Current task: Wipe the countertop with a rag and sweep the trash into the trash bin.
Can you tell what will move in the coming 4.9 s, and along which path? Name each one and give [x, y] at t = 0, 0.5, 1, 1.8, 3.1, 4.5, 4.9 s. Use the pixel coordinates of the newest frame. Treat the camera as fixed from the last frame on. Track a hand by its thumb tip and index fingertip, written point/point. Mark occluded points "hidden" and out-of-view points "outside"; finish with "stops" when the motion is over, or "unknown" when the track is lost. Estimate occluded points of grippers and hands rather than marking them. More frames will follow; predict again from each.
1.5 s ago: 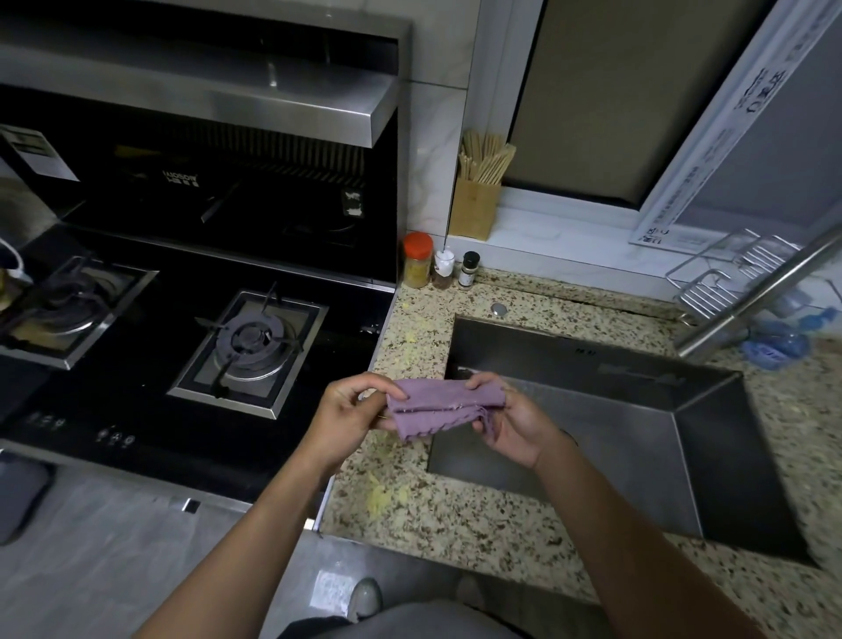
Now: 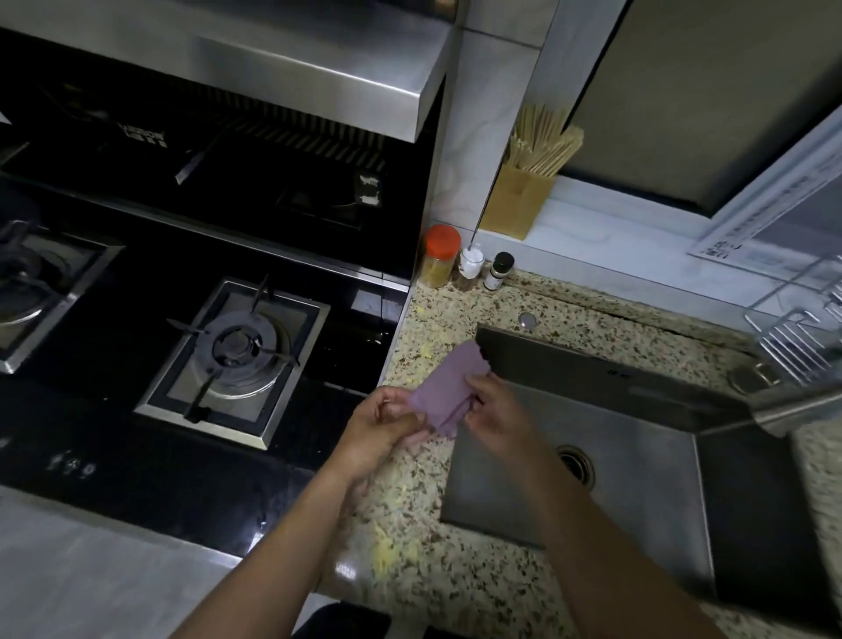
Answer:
purple cleaning rag: [447, 389] [460, 305] [418, 294] [412, 330] [385, 419] [365, 517] [405, 437]
yellow food scraps: [389, 534] [389, 534] [389, 534] [389, 491] [392, 506] [390, 543] [388, 542]
left hand: [424, 419]/[416, 406] [329, 389]/[342, 382] [283, 414]/[299, 402] [274, 515]/[291, 500] [277, 587]/[308, 590] [278, 601]/[316, 575] [277, 603]/[314, 583]
right hand: [462, 378]/[457, 368] [463, 290]/[460, 298] [433, 302]/[427, 299] [436, 340]/[415, 331] [411, 426]/[389, 412] [394, 501]/[368, 500] [417, 429]/[399, 415]

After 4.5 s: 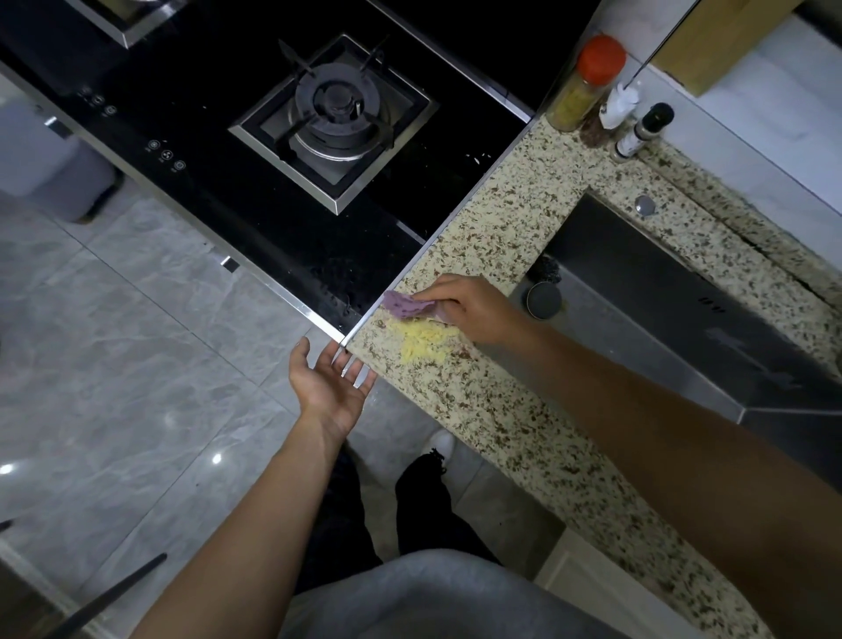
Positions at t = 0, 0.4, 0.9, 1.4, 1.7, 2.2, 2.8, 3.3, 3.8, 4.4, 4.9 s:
purple cleaning rag: [410, 307] [473, 255] [521, 160] [481, 143] [463, 174] [449, 236] [425, 285] [413, 293] [380, 310] [415, 285] [448, 289]
right hand: [442, 304]/[418, 294] [490, 249]/[476, 232] [542, 153]/[523, 147] [513, 149]/[485, 141] [490, 172]/[465, 174] [477, 235]/[448, 226] [451, 294]/[426, 277] [440, 287]/[422, 291] [408, 302]/[382, 303] [445, 271]/[419, 275] [470, 301]/[454, 286]

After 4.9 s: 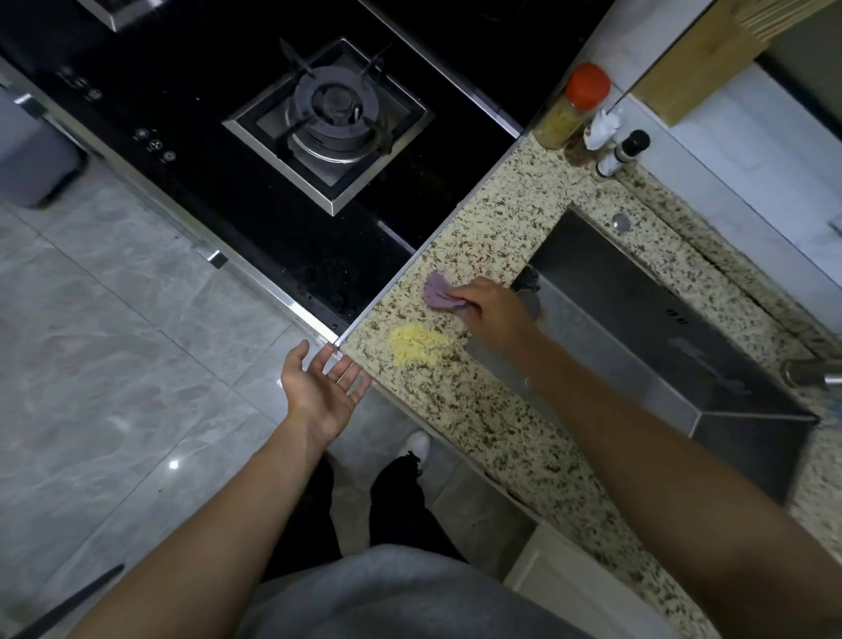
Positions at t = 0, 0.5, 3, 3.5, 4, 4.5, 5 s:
purple cleaning rag: [442, 294] [446, 325] hidden hidden hidden [450, 325] [423, 314]
black lined trash bin: hidden hidden hidden hidden hidden [296, 491] [329, 449]
right hand: [463, 306]/[448, 291] [453, 337]/[449, 325] unknown

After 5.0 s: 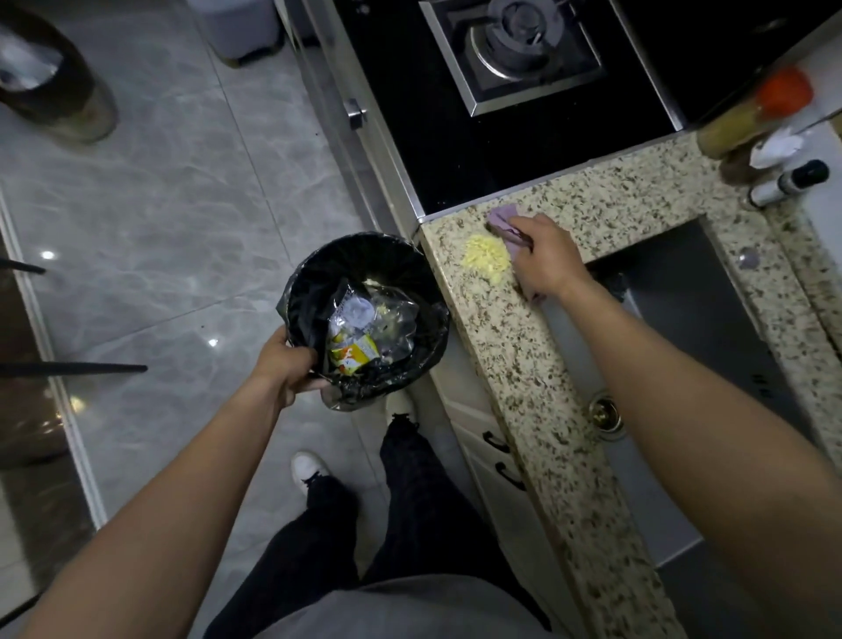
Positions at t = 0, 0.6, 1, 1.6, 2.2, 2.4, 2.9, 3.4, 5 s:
purple cleaning rag: [509, 232] [477, 242] [387, 282] [399, 303] [382, 311] [353, 333] [360, 414] [440, 545] outside
black lined trash bin: [364, 318] [370, 305] [368, 308] [363, 308] [347, 336] [316, 350] [326, 413] [382, 512] outside
yellow food scraps: [485, 256] [465, 259] outside stops
left hand: [322, 363]/[312, 330] [337, 347]/[324, 320] [334, 358]/[325, 324] [323, 355]/[312, 319] [309, 351]/[299, 325] [271, 373]/[265, 340] [279, 419]/[282, 378] [334, 493]/[351, 448] [489, 623]/[518, 585]
right hand: [516, 241]/[506, 225] [486, 251]/[471, 225] [400, 288]/[385, 272] [413, 301]/[396, 272] [396, 314]/[397, 278] [369, 337]/[356, 308] [384, 414]/[359, 400] [455, 517]/[452, 531] outside

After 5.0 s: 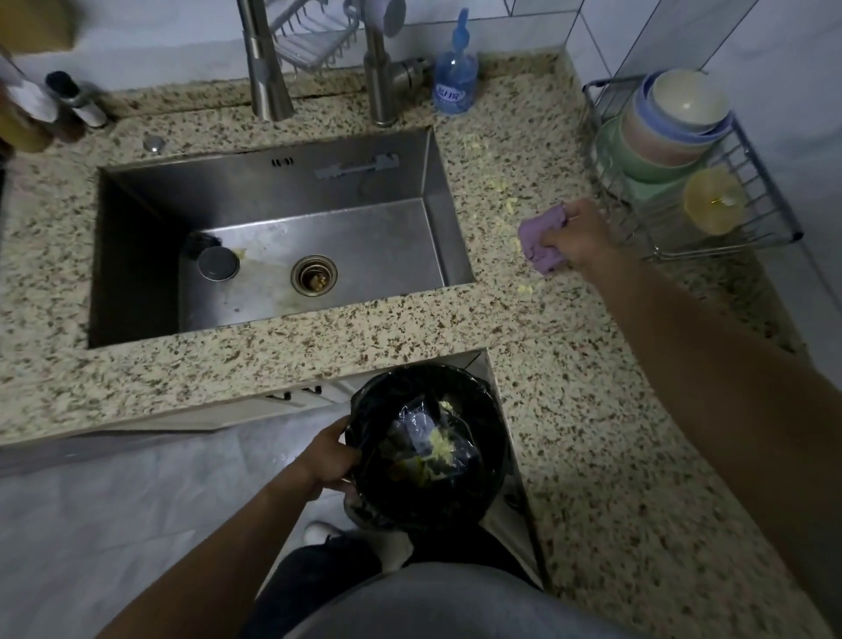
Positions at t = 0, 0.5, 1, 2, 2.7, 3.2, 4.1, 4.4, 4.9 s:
purple cleaning rag: [542, 238] [545, 228] [544, 191] [488, 123] [465, 128] [474, 160] [488, 230] [491, 256] [494, 306]
yellow food scraps: [504, 204] [504, 204] [504, 204] [504, 204] [505, 204] [505, 204] [504, 250] [510, 276] [512, 323]
left hand: [362, 458]/[361, 417] [366, 424]/[378, 394] [371, 408]/[388, 387] [370, 404]/[391, 380] [371, 403]/[395, 374] [368, 405]/[392, 380] [369, 407]/[382, 381] stops
right hand: [550, 245]/[547, 245] [551, 202]/[535, 246] [541, 195]/[548, 180] [489, 127]/[490, 130] [478, 130]/[458, 135] [496, 163]/[477, 160] [507, 235]/[486, 234] [508, 259]/[488, 259] [508, 311]/[491, 311]

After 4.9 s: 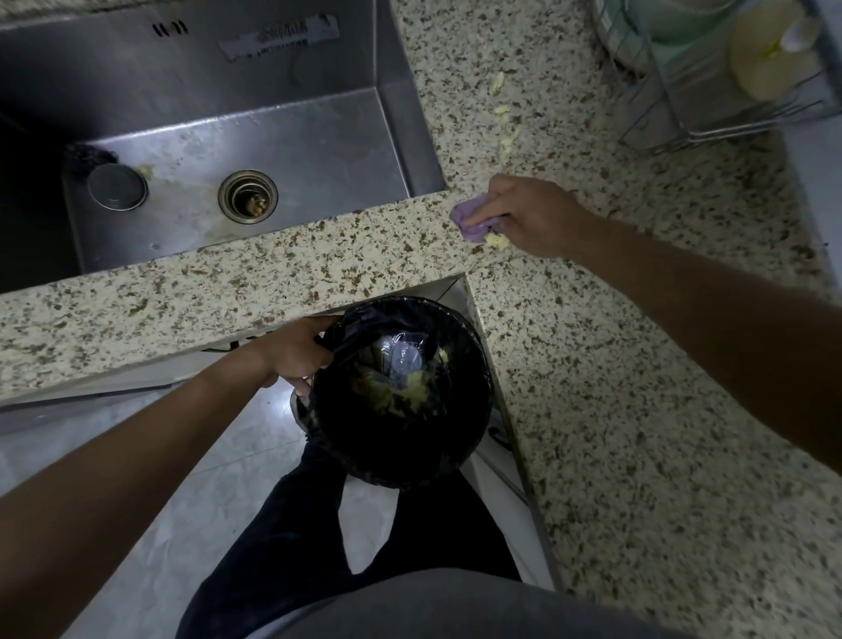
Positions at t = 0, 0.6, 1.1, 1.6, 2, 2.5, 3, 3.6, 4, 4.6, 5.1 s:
purple cleaning rag: [474, 219] [497, 156] [525, 16] [504, 57] [496, 93] [505, 159] [537, 10] [491, 42] [501, 115] [501, 198] [505, 216]
yellow food scraps: [496, 240] [487, 256] stops
right hand: [491, 224]/[469, 226] [507, 142]/[491, 138] outside [511, 55]/[492, 58] [515, 97]/[491, 107] [516, 161]/[494, 162] [560, 2]/outside [503, 35]/[489, 55] [518, 114]/[490, 118] [521, 194]/[491, 199] [522, 218]/[495, 217]

